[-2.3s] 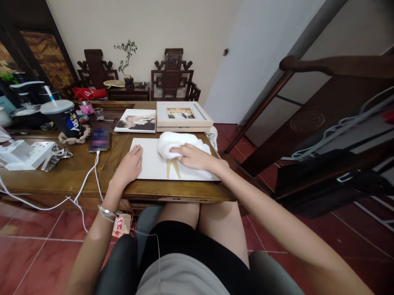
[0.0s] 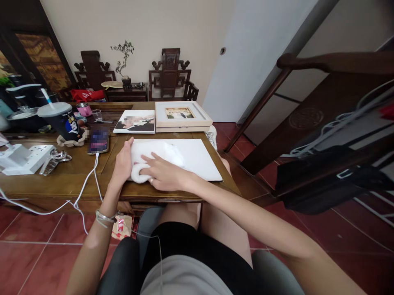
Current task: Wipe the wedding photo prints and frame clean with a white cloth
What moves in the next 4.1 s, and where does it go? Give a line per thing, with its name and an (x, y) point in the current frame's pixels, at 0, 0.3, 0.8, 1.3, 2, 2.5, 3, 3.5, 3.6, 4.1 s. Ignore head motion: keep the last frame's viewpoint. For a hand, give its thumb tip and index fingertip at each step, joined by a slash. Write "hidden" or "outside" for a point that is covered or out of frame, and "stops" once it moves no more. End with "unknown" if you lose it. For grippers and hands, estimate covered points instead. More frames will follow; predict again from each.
white cloth: (154, 159) (167, 161) (148, 139) (192, 140) (198, 146) (198, 152) (199, 148) (197, 154) (201, 165) (191, 138)
left hand: (127, 143)/(134, 139) (143, 153)/(145, 150) (142, 158)/(145, 151) stops
right hand: (153, 178)/(140, 177) (177, 173)/(167, 179) (142, 142)/(136, 146) (191, 143)/(183, 143) (202, 152)/(195, 153) (203, 166)/(199, 168) (203, 157)/(202, 159) (203, 166)/(199, 168) (213, 180)/(208, 182) (190, 144)/(186, 147)

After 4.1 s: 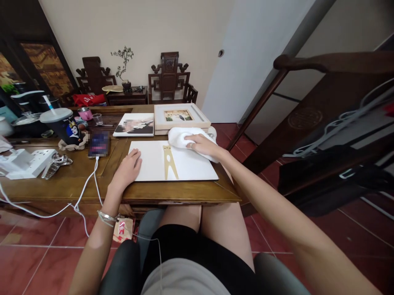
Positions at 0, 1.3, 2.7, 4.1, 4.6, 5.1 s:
white cloth: (190, 140) (200, 162) (194, 156) (168, 148) (166, 151) (149, 154)
left hand: (141, 159)/(143, 154) (141, 160)/(144, 154) (141, 160)/(143, 154) (141, 159)/(144, 153) (139, 160)/(143, 153) (122, 147)/(129, 143)
right hand: (189, 147)/(185, 149) (209, 179)/(196, 180) (193, 164)/(185, 165) (158, 166)/(152, 162) (165, 161)/(157, 162) (142, 173)/(134, 171)

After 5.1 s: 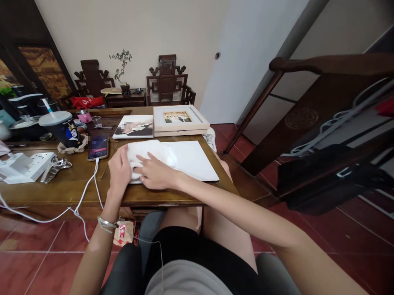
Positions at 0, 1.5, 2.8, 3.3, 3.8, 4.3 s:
white cloth: (150, 156) (195, 144) (199, 167) (191, 146) (200, 160) (197, 155)
left hand: (123, 150)/(130, 146) (140, 162)/(142, 158) stops
right hand: (143, 175)/(135, 174) (194, 149)/(187, 149) (206, 184)/(207, 190) (188, 160)/(185, 159) (203, 173)/(194, 171) (198, 165)/(193, 165)

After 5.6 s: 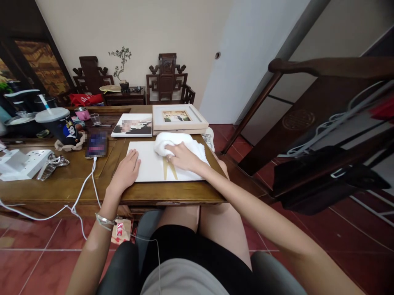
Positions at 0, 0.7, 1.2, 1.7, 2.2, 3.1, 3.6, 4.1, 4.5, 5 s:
white cloth: (179, 147) (175, 148) (175, 168) (163, 146) (165, 171) (160, 168) (153, 143) (177, 142) (202, 167) (188, 141)
left hand: (140, 160)/(139, 152) (140, 160)/(141, 153) (140, 161)/(142, 153) (139, 160)/(141, 153) (138, 161)/(142, 152) (135, 153)/(137, 148) (140, 160)/(141, 153) stops
right hand: (170, 155)/(164, 156) (165, 158)/(158, 156) (170, 189)/(161, 187) (153, 155)/(149, 154) (168, 188)/(160, 190) (165, 181)/(158, 185) (144, 147)/(139, 147) (171, 140)/(167, 141) (209, 179)/(200, 175) (188, 143)/(181, 144)

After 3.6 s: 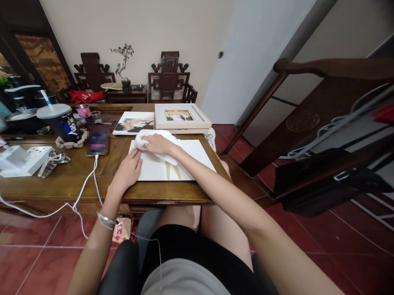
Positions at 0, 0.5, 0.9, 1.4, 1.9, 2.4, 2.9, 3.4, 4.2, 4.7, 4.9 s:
white cloth: (155, 142) (180, 141) (205, 167) (191, 141) (204, 165) (195, 148) (201, 162) (198, 165) (193, 171) (179, 146) (178, 161)
right hand: (146, 145)/(141, 146) (173, 139)/(169, 140) (212, 180)/(203, 174) (190, 143)/(183, 143) (213, 177)/(203, 171) (194, 151)/(187, 148) (204, 170)/(198, 171) unknown

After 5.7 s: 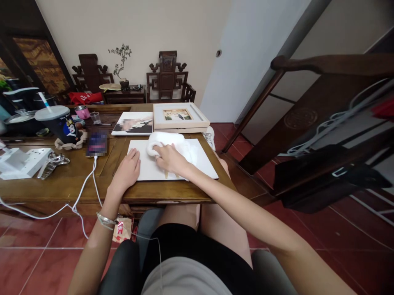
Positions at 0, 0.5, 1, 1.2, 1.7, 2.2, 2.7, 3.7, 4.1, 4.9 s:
white cloth: (170, 147) (167, 163) (162, 150) (162, 169) (165, 144) (160, 169) (149, 142) (202, 167) (190, 145) (202, 166)
left hand: (140, 160)/(141, 153) (140, 160)/(142, 152) (140, 160)/(143, 152) (139, 162)/(142, 153) (137, 155)/(140, 148) (136, 151)/(141, 149) (141, 159)/(145, 154) stops
right hand: (158, 156)/(153, 155) (164, 175)/(158, 177) (155, 164)/(148, 161) (163, 183)/(158, 184) (152, 153)/(147, 151) (165, 182)/(159, 185) (140, 144)/(135, 146) (211, 174)/(204, 176) (194, 147)/(187, 148) (211, 174)/(202, 173)

